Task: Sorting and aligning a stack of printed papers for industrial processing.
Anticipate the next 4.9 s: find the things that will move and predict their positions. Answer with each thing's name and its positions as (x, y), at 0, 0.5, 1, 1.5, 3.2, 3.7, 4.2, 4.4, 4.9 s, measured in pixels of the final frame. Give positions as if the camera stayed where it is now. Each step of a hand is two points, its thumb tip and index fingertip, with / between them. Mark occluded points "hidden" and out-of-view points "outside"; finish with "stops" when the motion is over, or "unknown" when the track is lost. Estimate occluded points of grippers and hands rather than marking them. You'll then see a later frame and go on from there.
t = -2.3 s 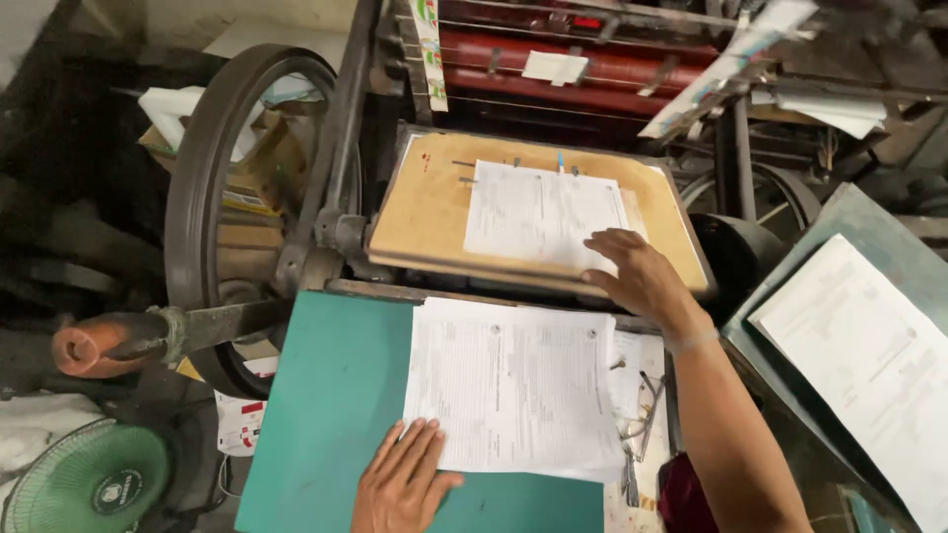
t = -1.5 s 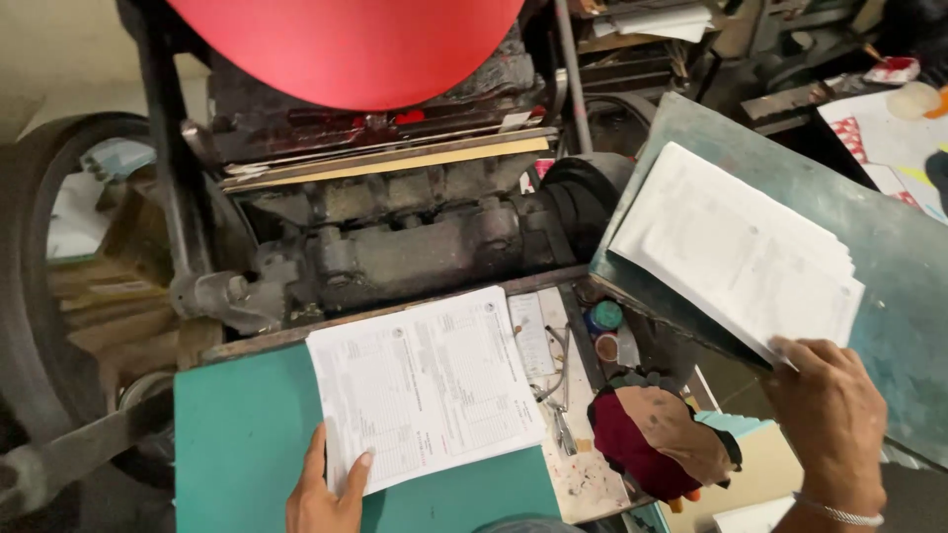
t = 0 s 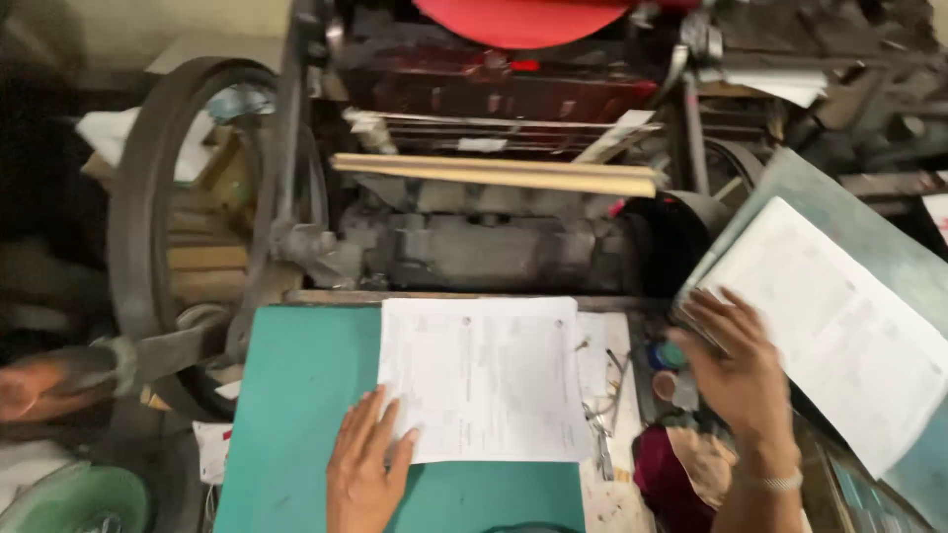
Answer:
printed form sheet: hidden hidden (507, 199) (483, 292) hidden hidden hidden hidden hidden
printed form sheet: (818, 329) (837, 317) (769, 312) (514, 205) (516, 208) (516, 208) hidden hidden hidden
metal lever with wooden handle: (44, 385) (44, 385) (44, 385) (44, 385) (44, 385) (44, 385) (60, 195) (148, 103) hidden
left hand: (411, 434)/(394, 405) (411, 433)/(392, 401) (479, 301)/(460, 258) (403, 354)/(414, 329) (507, 428)/(498, 405) (92, 465)/(62, 451) (79, 180)/(42, 180) (188, 115)/(116, 91) (437, 206)/(429, 169)
right hand: (672, 339)/(689, 307) (840, 425)/(858, 412) (793, 401)/(780, 372) (589, 233)/(575, 228) unknown

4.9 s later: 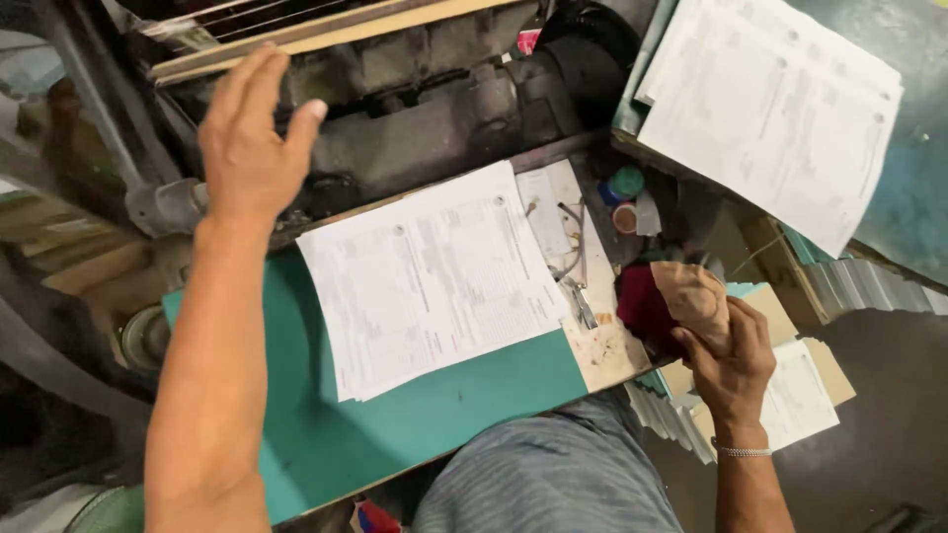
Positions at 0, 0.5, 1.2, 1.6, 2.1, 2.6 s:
printed form sheet: hidden (411, 82) (408, 284) (446, 301) hidden hidden
left hand: (307, 104)/(274, 57) (395, 179)/(355, 118) (369, 372)/(374, 347) (405, 396)/(398, 362) (417, 376)/(323, 332) (424, 376)/(335, 328)
right hand: (674, 327)/(721, 297) (681, 327)/(725, 300) (688, 294)/(673, 256) (547, 259)/(544, 223) unknown

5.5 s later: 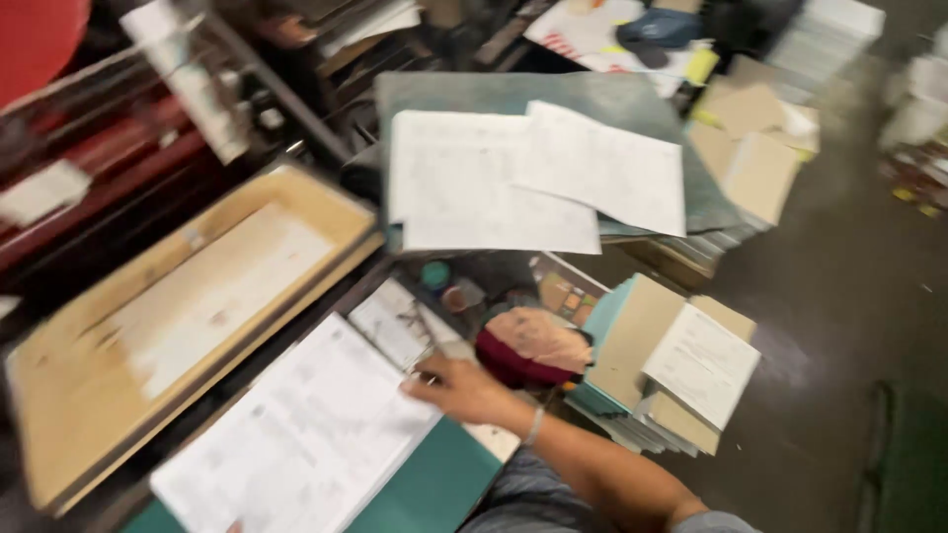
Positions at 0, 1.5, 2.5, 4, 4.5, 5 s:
stack of printed forms: (296, 437) (189, 457) (220, 476) (305, 480) (295, 468) (304, 456)
right hand: (407, 391)/(417, 376) (336, 376)/(316, 337) (336, 417)/(306, 314) (357, 402)/(360, 392) (406, 330)/(396, 322) (446, 375)/(444, 361)

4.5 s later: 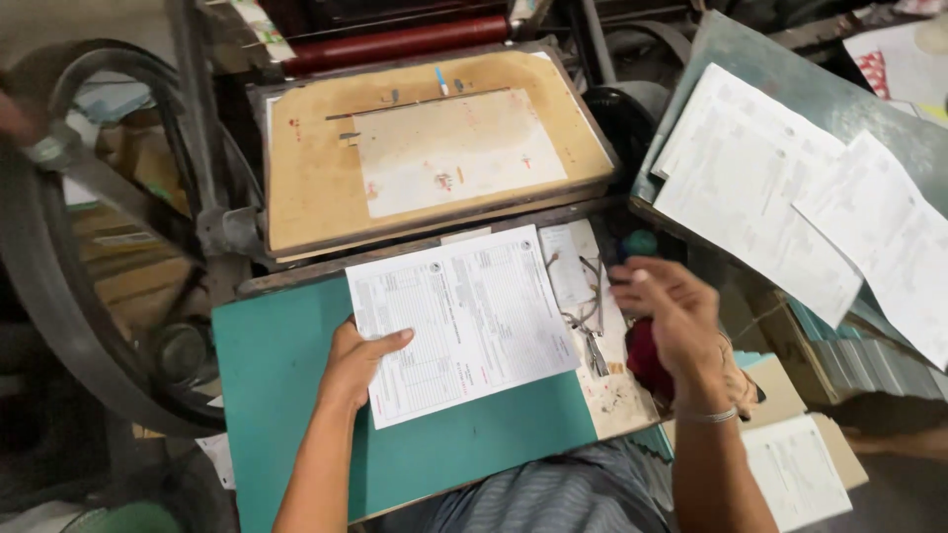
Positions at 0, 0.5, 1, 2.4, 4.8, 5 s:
eyeglasses: (588, 293) (588, 293) (588, 293) (620, 308) hidden hidden
left hand: (410, 335)/(401, 312) (401, 323)/(382, 311) (440, 431)/(350, 350) (425, 435)/(411, 409) outside outside
right hand: (629, 279)/(619, 265) (627, 341)/(629, 327) (622, 343)/(624, 327) (631, 319)/(640, 313) unknown

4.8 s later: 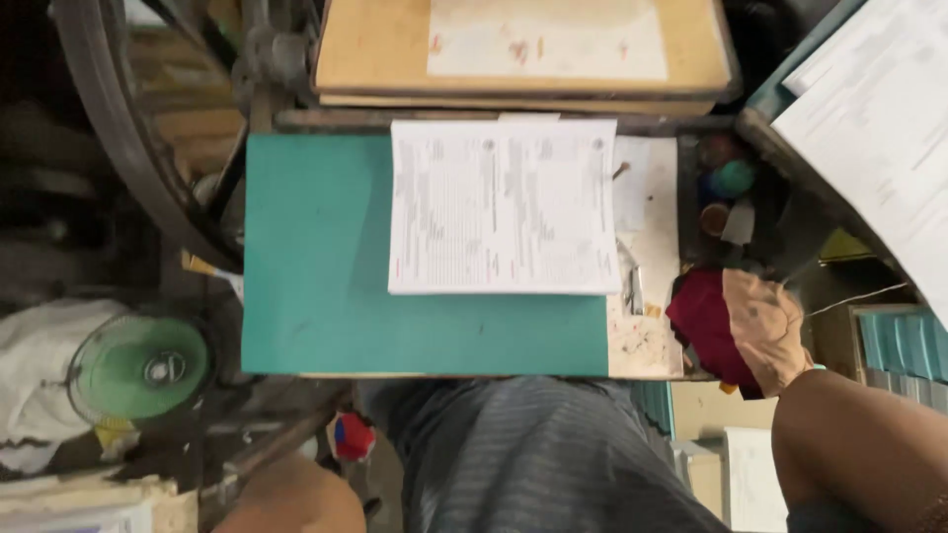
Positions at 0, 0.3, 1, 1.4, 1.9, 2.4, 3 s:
stack of printed forms: (504, 207) (504, 207) (492, 228) (492, 228) (493, 235) stops
small metal tweezers: (633, 284) (633, 284) (625, 273) (624, 268) (655, 263) (644, 264) (656, 245)
left hand: (361, 532)/(270, 474) (349, 439)/(260, 384) (424, 323)/(366, 274) (427, 323)/(374, 273) (427, 328)/(380, 283) (426, 325)/(390, 284) (435, 341)/(378, 288)

